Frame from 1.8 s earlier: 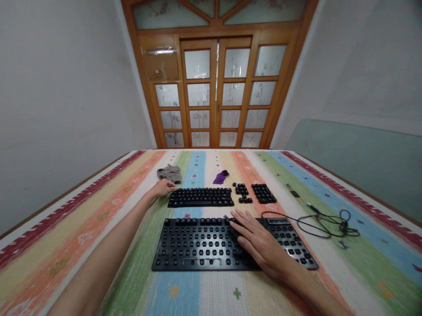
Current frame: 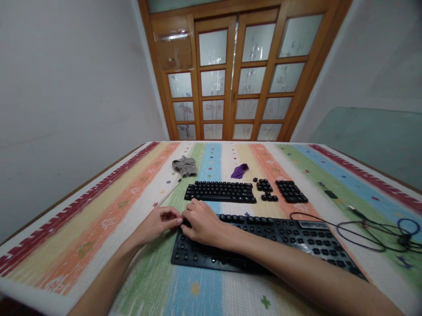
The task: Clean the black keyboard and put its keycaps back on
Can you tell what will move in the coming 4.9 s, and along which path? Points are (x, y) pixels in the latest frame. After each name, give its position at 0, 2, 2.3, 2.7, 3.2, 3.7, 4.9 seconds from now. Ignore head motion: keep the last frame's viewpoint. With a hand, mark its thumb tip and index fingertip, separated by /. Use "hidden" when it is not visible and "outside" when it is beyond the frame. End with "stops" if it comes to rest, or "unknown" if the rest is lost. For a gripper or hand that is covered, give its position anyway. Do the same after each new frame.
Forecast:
black keycap: (196, 183) (196, 183) (196, 183) (196, 183) (196, 182) (189, 195) (188, 218)
left hand: (184, 221)/(181, 223) (174, 224)/(175, 227) (180, 223)/(179, 226) (184, 218)/(181, 223) (183, 217)/(181, 224) (182, 216)/(184, 217) (187, 224)/(188, 221)
right hand: (182, 225)/(186, 223) (172, 230)/(172, 234) (180, 229)/(178, 226) (200, 179)/(200, 181) (196, 181)/(198, 182) (189, 198)/(190, 198) (186, 225)/(190, 221)

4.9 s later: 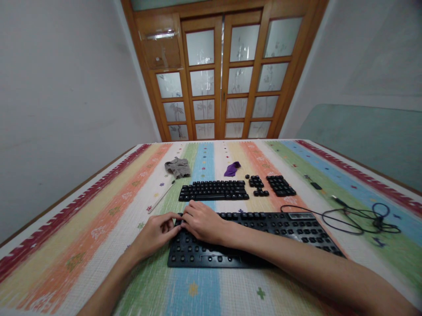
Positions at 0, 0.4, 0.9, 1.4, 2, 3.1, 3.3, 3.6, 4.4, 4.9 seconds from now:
black keycap: (194, 183) (194, 183) (194, 183) (194, 183) (194, 183) (194, 183) (194, 183) (194, 182) (190, 183) (185, 213)
left hand: (182, 226)/(183, 223) (183, 226)/(184, 222) (181, 226)/(183, 223) (180, 226)/(183, 226) (178, 226)/(177, 232) (180, 229)/(184, 227) (180, 228)/(185, 227) (180, 230)/(185, 226) (179, 229)/(184, 225) (183, 226)/(184, 218)
right hand: (181, 227)/(186, 223) (181, 227)/(186, 223) (182, 227)/(187, 224) (185, 225)/(187, 225) (179, 227)/(179, 223) (196, 185)/(194, 187) (196, 181)/(196, 182) (195, 181)/(195, 183) (190, 181)/(193, 184) (184, 214)/(188, 216)

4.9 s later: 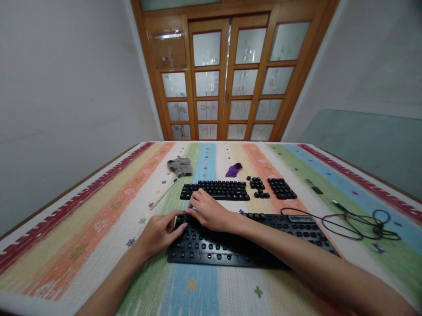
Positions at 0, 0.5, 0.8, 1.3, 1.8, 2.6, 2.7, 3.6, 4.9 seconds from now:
black keycap: (187, 211) (190, 219) (190, 220) (191, 220) (190, 220) (190, 220) (190, 220) hidden hidden
black keycap: (200, 182) (200, 182) (200, 182) (200, 182) (200, 182) (200, 182) (200, 182) (196, 185) (196, 218)
left hand: (184, 224)/(185, 216) (187, 224)/(188, 222) (186, 226)/(189, 219) (186, 228)/(191, 223) (184, 230)/(182, 238) (187, 228)/(191, 225) (186, 229)/(191, 224) (190, 229)/(196, 224) (191, 230)/(199, 223)
right hand: (186, 212)/(189, 214) (191, 223)/(191, 219) (190, 226)/(193, 222) (190, 225)/(194, 223) (184, 242)/(191, 237) (204, 181)/(200, 184) (203, 179)/(201, 182) (199, 188)/(196, 188) (198, 222)/(195, 220)

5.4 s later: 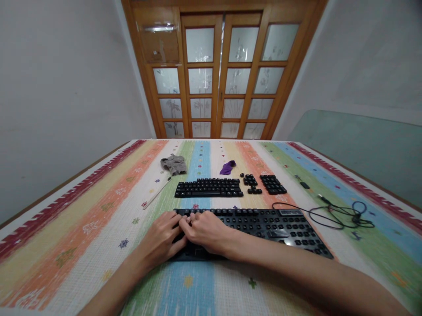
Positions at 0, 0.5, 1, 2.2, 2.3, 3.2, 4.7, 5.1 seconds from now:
black keycap: (198, 180) (198, 180) (198, 180) (198, 178) (198, 177) (195, 216) stops
left hand: (187, 232)/(188, 229) (187, 235)/(189, 229) (190, 233)/(195, 220) (193, 232)/(195, 221) (193, 232)/(195, 220) (195, 235)/(195, 221) (194, 234)/(194, 229) (194, 234)/(195, 224)
right hand: (193, 229)/(184, 225) (188, 232)/(182, 227) (194, 194)/(192, 193) (199, 177)/(197, 176) (199, 176)/(196, 174) (199, 218)/(198, 222) (204, 227)/(196, 226) (203, 221)/(195, 222)

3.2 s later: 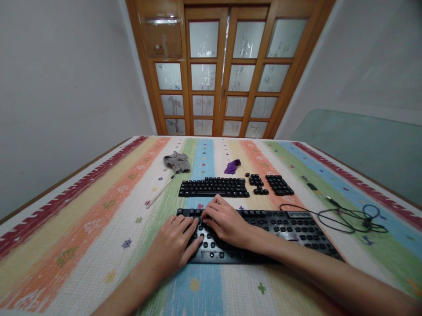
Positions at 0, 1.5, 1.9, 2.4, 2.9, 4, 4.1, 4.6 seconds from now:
left hand: (201, 237)/(200, 222) (201, 236)/(200, 230) (201, 236)/(201, 225) (202, 236)/(201, 231) (206, 242)/(202, 228) (209, 245)/(207, 221) (210, 246)/(206, 221) (211, 248)/(207, 221)
right hand: (205, 219)/(204, 223) (210, 228)/(202, 227) (209, 221)/(201, 223) (206, 230)/(196, 226) (204, 222)/(202, 223) (208, 177)/(205, 179) stops

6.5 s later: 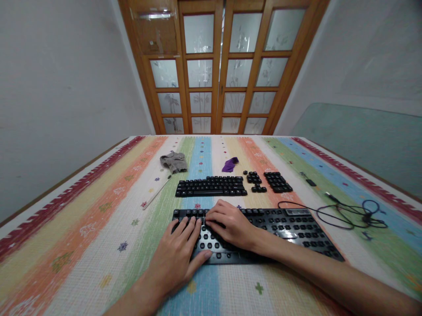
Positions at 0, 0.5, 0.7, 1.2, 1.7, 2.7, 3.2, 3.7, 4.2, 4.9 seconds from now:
black keycap: (208, 177) (208, 177) (208, 177) (208, 177) (208, 177) (208, 177) (207, 177) (204, 173) (209, 187) (212, 220)
right hand: (208, 222)/(205, 224) (208, 224)/(206, 227) (207, 227)/(209, 230) (205, 231)/(211, 234) (208, 213)/(214, 221) (209, 176)/(208, 178) (208, 175)/(206, 177) (206, 174)/(204, 175) (210, 188)/(209, 188) (214, 222)/(211, 224)

